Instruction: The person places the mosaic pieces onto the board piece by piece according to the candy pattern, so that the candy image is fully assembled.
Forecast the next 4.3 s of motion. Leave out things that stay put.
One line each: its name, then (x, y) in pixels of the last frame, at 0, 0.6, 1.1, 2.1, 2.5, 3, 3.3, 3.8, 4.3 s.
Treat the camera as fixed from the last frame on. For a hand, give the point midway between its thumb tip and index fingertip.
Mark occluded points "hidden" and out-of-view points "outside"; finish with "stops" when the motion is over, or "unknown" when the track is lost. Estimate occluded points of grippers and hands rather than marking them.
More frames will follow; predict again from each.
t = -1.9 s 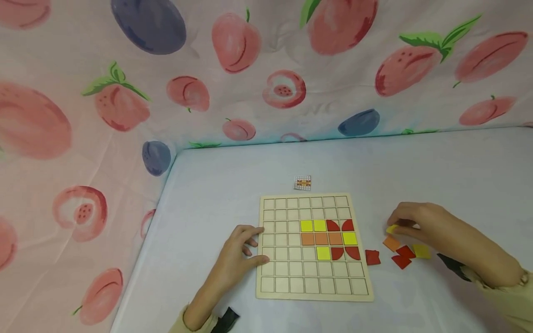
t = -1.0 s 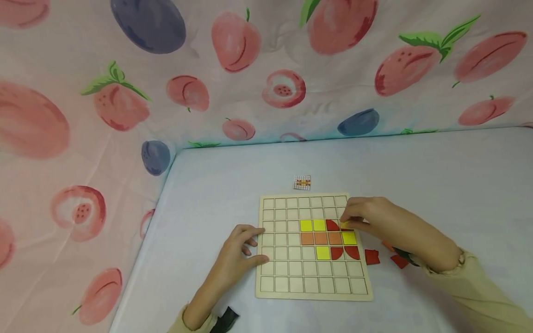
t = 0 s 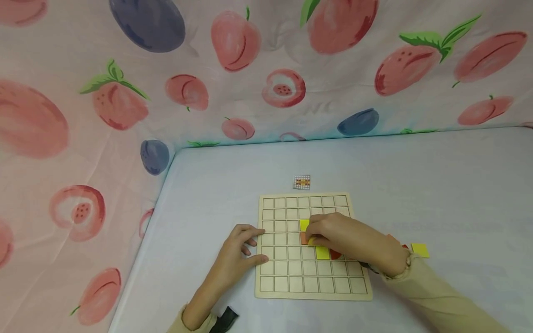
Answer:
yellow square tile: (311, 241) (307, 248) (307, 251) stops
right hand: (310, 244) (307, 249) (305, 251) (321, 246) (339, 243) (366, 242) (377, 243) (381, 244) (384, 241)

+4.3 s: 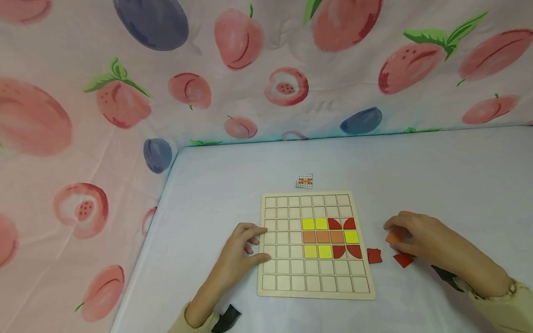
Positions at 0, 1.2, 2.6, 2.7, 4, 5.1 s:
orange square tile: (392, 238) (365, 230) (308, 231) (306, 230) (296, 237) (296, 237)
right hand: (387, 240) (362, 231) (305, 230) (304, 231) (294, 236) (300, 234)

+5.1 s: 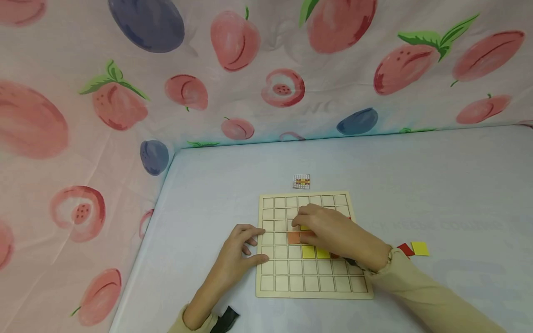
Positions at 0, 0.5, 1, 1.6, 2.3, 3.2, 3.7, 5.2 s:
red quarter-circle tile: (406, 249) (406, 249) (406, 249) (406, 249) (406, 249) (406, 249) (402, 248) (372, 225)
right hand: (297, 234) (318, 231) (342, 235) (362, 243) (386, 247) (408, 250) (402, 255) (366, 233)

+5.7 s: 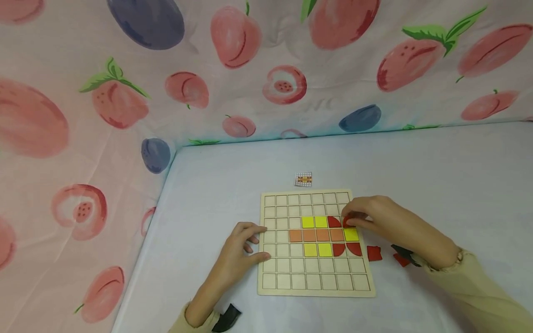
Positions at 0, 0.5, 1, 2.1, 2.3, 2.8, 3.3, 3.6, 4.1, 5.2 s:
red quarter-circle tile: (350, 220) (334, 214) (315, 216) (295, 224) stops
right hand: (346, 224) (331, 221) (314, 220) (295, 224) (295, 224) (296, 224) (313, 224) (326, 228) (350, 235) (371, 258)

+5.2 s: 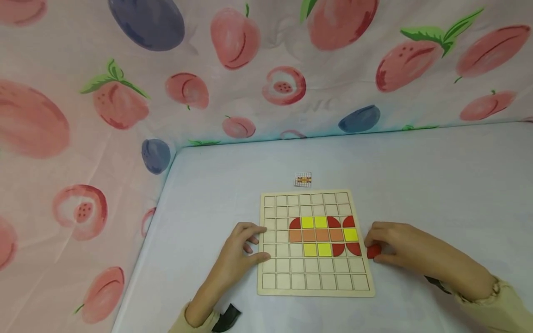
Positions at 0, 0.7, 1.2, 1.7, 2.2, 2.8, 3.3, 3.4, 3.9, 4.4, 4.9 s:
red quarter-circle tile: (374, 251) (363, 240) (349, 232) (328, 235) (309, 240) (297, 247) stops
right hand: (370, 258) (361, 246) (346, 239) (326, 242) (307, 242) (296, 247) (297, 248) (297, 247) (301, 250) (329, 244) (351, 245)

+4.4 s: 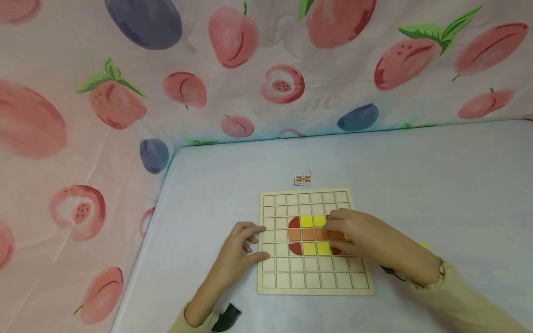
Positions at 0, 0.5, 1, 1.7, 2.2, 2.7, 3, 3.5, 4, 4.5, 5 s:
red quarter-circle tile: (372, 247) (372, 247) (372, 247) (370, 248) (372, 248) (368, 242) (361, 234) (333, 225) (308, 223) (289, 219) (282, 221)
right hand: (328, 243) (350, 243) (371, 247) (367, 251) (369, 253) (365, 249) (357, 242) (332, 233) (308, 228) (289, 222) (278, 222)

